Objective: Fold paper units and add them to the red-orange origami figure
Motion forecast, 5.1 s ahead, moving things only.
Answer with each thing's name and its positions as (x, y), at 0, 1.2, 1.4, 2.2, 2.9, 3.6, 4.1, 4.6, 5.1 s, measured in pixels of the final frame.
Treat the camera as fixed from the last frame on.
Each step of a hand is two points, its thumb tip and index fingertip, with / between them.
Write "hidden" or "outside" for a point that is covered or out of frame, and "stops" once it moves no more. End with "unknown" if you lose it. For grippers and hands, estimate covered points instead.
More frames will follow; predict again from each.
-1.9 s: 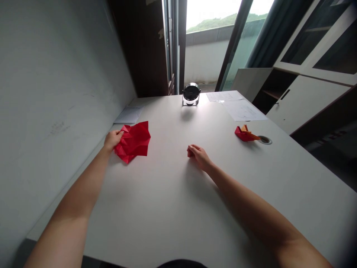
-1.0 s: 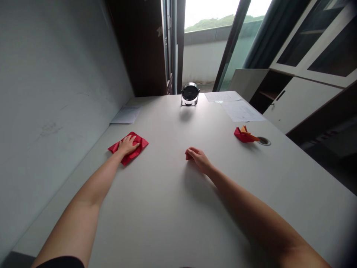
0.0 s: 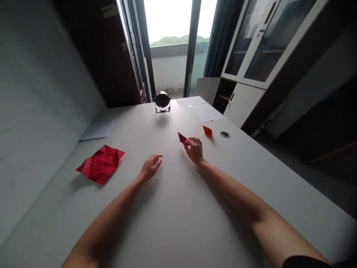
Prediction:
red origami paper: (183, 138) (165, 161) (164, 162) (159, 160) (158, 159) (156, 156) (164, 154) (165, 149) (161, 155)
right hand: (186, 145)/(185, 145) (166, 160)/(165, 162) (167, 159)/(166, 160) (169, 158)/(168, 159) (165, 162)/(164, 164) (163, 169)/(162, 170) (171, 152)/(168, 153) (173, 152)/(170, 151) (170, 154)/(171, 159)

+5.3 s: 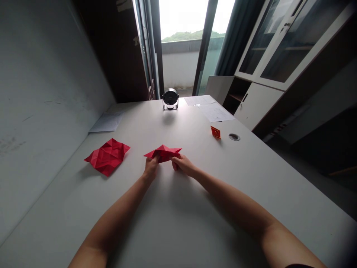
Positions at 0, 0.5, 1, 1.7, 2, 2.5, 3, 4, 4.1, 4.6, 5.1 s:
red origami paper: (163, 153) (162, 154) (161, 156) (164, 159) (168, 161) (170, 161) (169, 156) (171, 156) (172, 156) (173, 159) (169, 162)
left hand: (161, 153)/(162, 154) (162, 153)/(163, 156) (157, 151)/(157, 155) (158, 150)/(162, 151) (167, 156)/(168, 156) (169, 159)/(168, 155) (161, 153)/(163, 151) (157, 150)/(158, 152) (156, 150)/(158, 152) (161, 153)/(161, 155) (154, 148)/(158, 150)
right hand: (170, 158)/(175, 167) (170, 160)/(168, 159) (167, 168)/(164, 168) (169, 163)/(165, 160) (173, 156)/(171, 149) (179, 150)/(176, 151) (181, 147)/(180, 150) (181, 148)/(180, 148) (185, 144)/(184, 146) (187, 142)/(189, 144) (184, 144)/(184, 147)

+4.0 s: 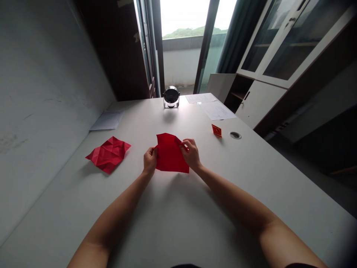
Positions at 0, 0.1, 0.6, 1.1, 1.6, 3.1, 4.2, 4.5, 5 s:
red origami paper: (171, 154) (172, 154) (174, 156) (170, 159) (111, 150) (107, 150) stops
orange origami paper: (217, 130) (217, 130) (217, 130) (217, 130) (217, 130) (217, 130) (166, 153) stops
left hand: (157, 148)/(159, 150) (157, 148)/(159, 150) (162, 151)/(162, 153) (155, 146)/(159, 148) (99, 137)/(100, 138) (125, 152)/(124, 144) (158, 155)/(160, 155) (158, 156)/(160, 156) (160, 158)/(161, 159)
right hand: (181, 146)/(181, 146) (186, 142)/(185, 144) (188, 140)/(189, 142) (185, 142)/(185, 145) (177, 147)/(177, 152) (220, 132)/(225, 126) (173, 154)/(171, 156) (174, 156)/(172, 157) (173, 157)/(172, 158)

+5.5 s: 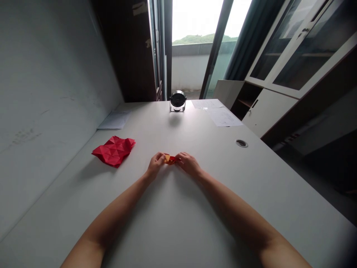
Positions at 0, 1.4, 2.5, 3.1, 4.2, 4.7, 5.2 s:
orange origami paper: (170, 159) (163, 167) (171, 161) (168, 161) stops
left hand: (165, 155)/(166, 158) (153, 147)/(153, 155) (169, 158)/(168, 150) (164, 156)/(165, 153) (162, 154)/(164, 153) (167, 157)/(167, 154) (165, 155)/(166, 152)
right hand: (177, 161)/(176, 160) (170, 168)/(167, 169) (176, 162)/(177, 161) (174, 160)/(175, 163) (172, 162)/(169, 157) (173, 162)/(168, 153) (174, 161)/(168, 158)

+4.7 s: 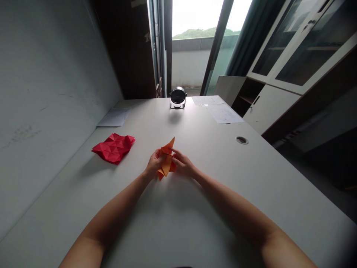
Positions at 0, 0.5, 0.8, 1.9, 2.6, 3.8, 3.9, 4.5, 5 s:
orange origami paper: (166, 160) (167, 159) (167, 162) (168, 158) (167, 158) (171, 157) (171, 157) (179, 155) (184, 148)
left hand: (167, 154)/(167, 151) (164, 152)/(166, 149) (163, 151)/(166, 151) (158, 149)/(160, 148) (162, 151)/(161, 150) (156, 148)/(155, 151) (157, 149)/(155, 149) (170, 159)/(171, 160) (163, 152)/(164, 155)
right hand: (173, 159)/(168, 150) (174, 158)/(168, 155) (175, 156)/(169, 154) (178, 152)/(176, 151) (174, 157)/(174, 150) (184, 148)/(182, 148) (183, 148)/(181, 150) (188, 146)/(187, 148) (196, 142)/(195, 143)

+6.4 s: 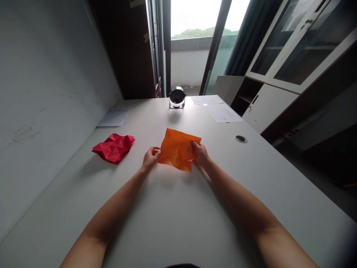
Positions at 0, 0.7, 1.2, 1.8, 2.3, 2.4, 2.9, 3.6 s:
orange origami paper: (178, 149) (173, 161) (167, 156) (165, 156) (132, 141) (127, 139) (116, 145) (116, 143)
left hand: (162, 151)/(161, 150) (161, 151)/(162, 151) (152, 145)/(156, 150) (148, 145)/(151, 150) unknown
right hand: (191, 141)/(190, 142) (185, 149)/(184, 149) (187, 142)/(181, 149) (177, 152)/(174, 155) stops

